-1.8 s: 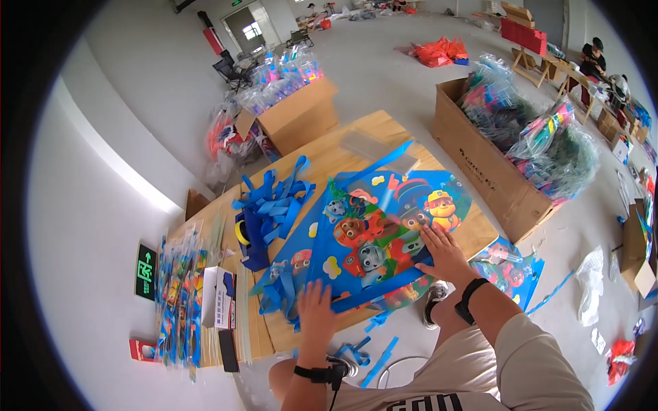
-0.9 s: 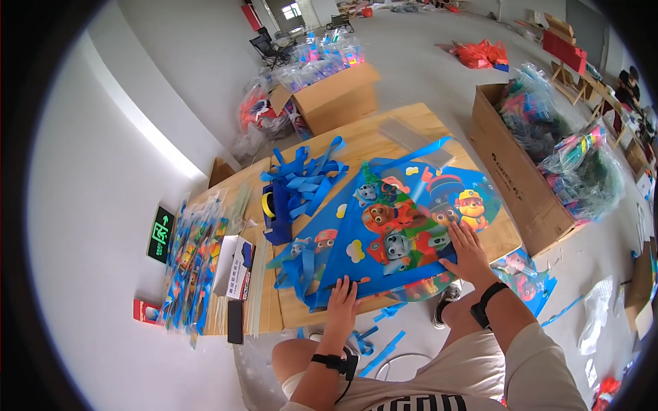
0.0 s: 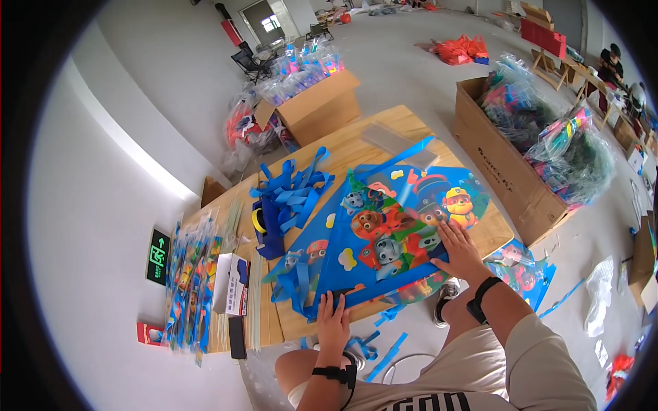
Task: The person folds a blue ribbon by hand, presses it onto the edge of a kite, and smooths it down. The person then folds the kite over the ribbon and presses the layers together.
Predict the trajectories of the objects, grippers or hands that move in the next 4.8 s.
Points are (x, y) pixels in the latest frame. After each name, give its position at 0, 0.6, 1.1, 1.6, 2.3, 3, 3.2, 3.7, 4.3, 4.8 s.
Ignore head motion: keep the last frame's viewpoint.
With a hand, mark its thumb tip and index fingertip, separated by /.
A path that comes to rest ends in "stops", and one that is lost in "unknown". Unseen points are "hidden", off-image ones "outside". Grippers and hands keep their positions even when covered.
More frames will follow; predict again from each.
long blue ribbon: (385, 287) (385, 287) (385, 287) (385, 287) (376, 292) (397, 285) (384, 291) (362, 300) (298, 292) (358, 273)
left hand: (347, 310)/(343, 297) (338, 312)/(335, 304) (334, 303)/(329, 305) (332, 313)/(331, 307) (340, 324)/(332, 311) (341, 326)/(334, 311) (343, 327)/(337, 317) (346, 330)/(342, 330) (345, 325)/(334, 313) (344, 324)/(332, 310)

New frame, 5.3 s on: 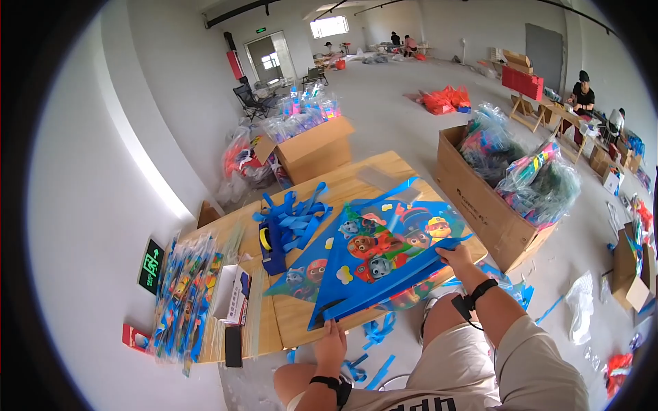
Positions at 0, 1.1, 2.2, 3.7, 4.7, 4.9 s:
long blue ribbon: (390, 283) (393, 288) (390, 290) (402, 286) stops
left hand: (342, 331)/(331, 319) (342, 332)/(331, 320) (339, 333)/(329, 319) (348, 331)/(332, 315) (337, 338)/(342, 322) (346, 337)/(351, 322)
right hand: (435, 248)/(438, 247) (440, 262)/(448, 257) (442, 265)/(448, 257) (372, 327)/(368, 301) unknown

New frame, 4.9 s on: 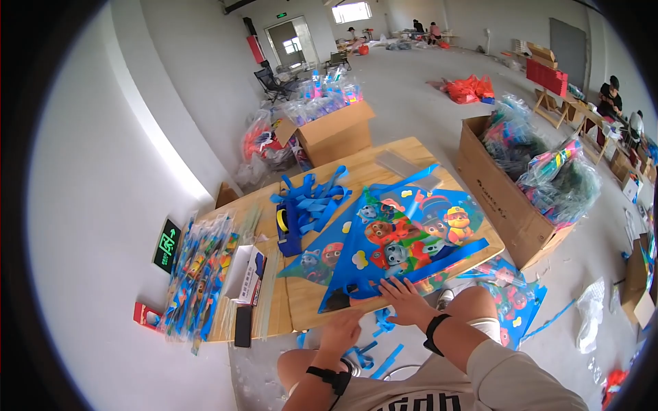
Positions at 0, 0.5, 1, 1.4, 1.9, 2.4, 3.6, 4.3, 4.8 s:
left hand: (356, 323)/(362, 309) (377, 309)/(368, 287) (366, 310)/(352, 289) (368, 309)/(359, 290) (369, 309)/(359, 289) unknown
right hand: (388, 319)/(382, 287) (389, 320)/(381, 287) (390, 317)/(381, 287) (402, 300)/(402, 275) (474, 251)/(473, 261) (471, 246)/(472, 253) (404, 301)/(403, 285) (407, 301)/(405, 284) (410, 300)/(406, 284)

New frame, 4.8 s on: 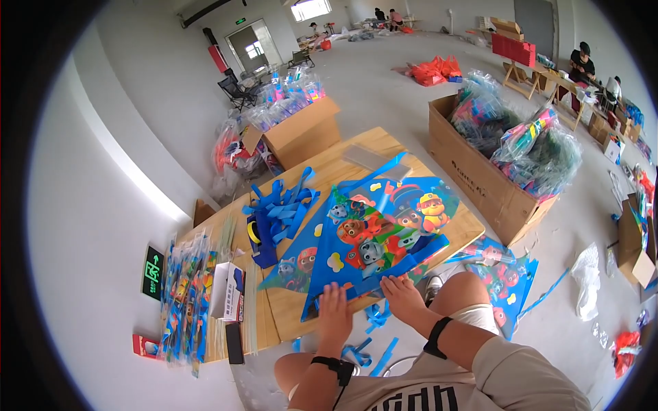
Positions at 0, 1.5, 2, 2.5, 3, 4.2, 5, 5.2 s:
left hand: (350, 308)/(338, 288) (385, 305)/(378, 280) (368, 309)/(359, 284) (330, 319)/(328, 306) (326, 316)/(326, 304) (317, 291)/(315, 289) (324, 286)/(323, 280) (361, 275)/(353, 258)
right hand: (391, 297)/(384, 282) (414, 285)/(412, 260) (423, 282)/(412, 261) (420, 272)/(412, 258) (416, 270)/(412, 260) (404, 250)/(403, 249) stops

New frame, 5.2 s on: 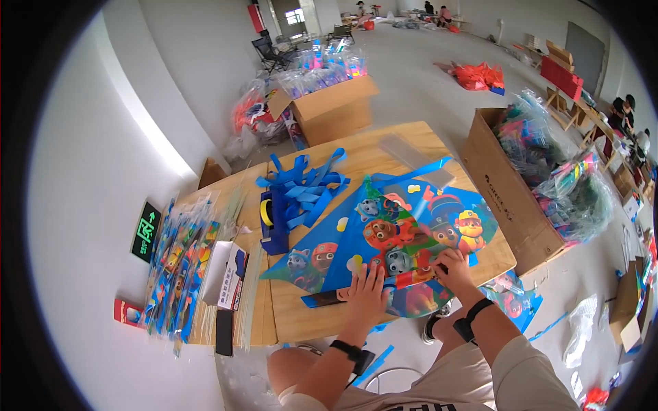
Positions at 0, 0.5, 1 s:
right hand: (434, 268)/(435, 266) (413, 277)/(414, 259) (432, 267)/(442, 240)

